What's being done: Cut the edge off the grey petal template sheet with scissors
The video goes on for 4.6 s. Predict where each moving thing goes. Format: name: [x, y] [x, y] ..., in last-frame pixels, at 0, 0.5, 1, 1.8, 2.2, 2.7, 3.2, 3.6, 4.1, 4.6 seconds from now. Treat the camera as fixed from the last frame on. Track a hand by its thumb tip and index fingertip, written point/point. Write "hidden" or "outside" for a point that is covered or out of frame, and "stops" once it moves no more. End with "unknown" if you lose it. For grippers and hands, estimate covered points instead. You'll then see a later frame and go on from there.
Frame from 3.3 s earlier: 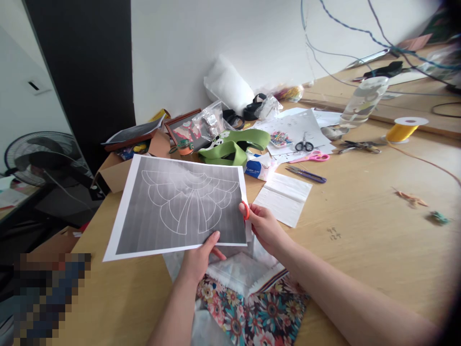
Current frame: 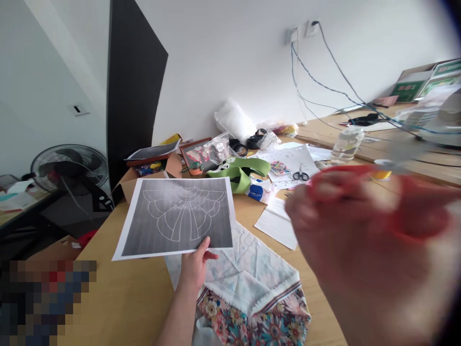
grey petal template sheet: [179, 215] [177, 219] [178, 219] [179, 218] [183, 218] [188, 218] [190, 219] stops
small red-handled scissors: [385, 187] [247, 219] [242, 226] [240, 229] [242, 227] [246, 222] stops
left hand: [211, 238]/[205, 239] [211, 237]/[207, 239] [213, 238]/[205, 238] [213, 238]/[207, 237] [217, 240]/[211, 241] [221, 242]/[213, 241] [223, 243]/[215, 239] [225, 243]/[217, 245] stops
right hand: [328, 174]/[299, 187] [244, 216]/[243, 224] [238, 221]/[237, 230] [235, 225]/[236, 235] [238, 222]/[238, 235] [244, 216]/[244, 230] [246, 215]/[246, 230] stops

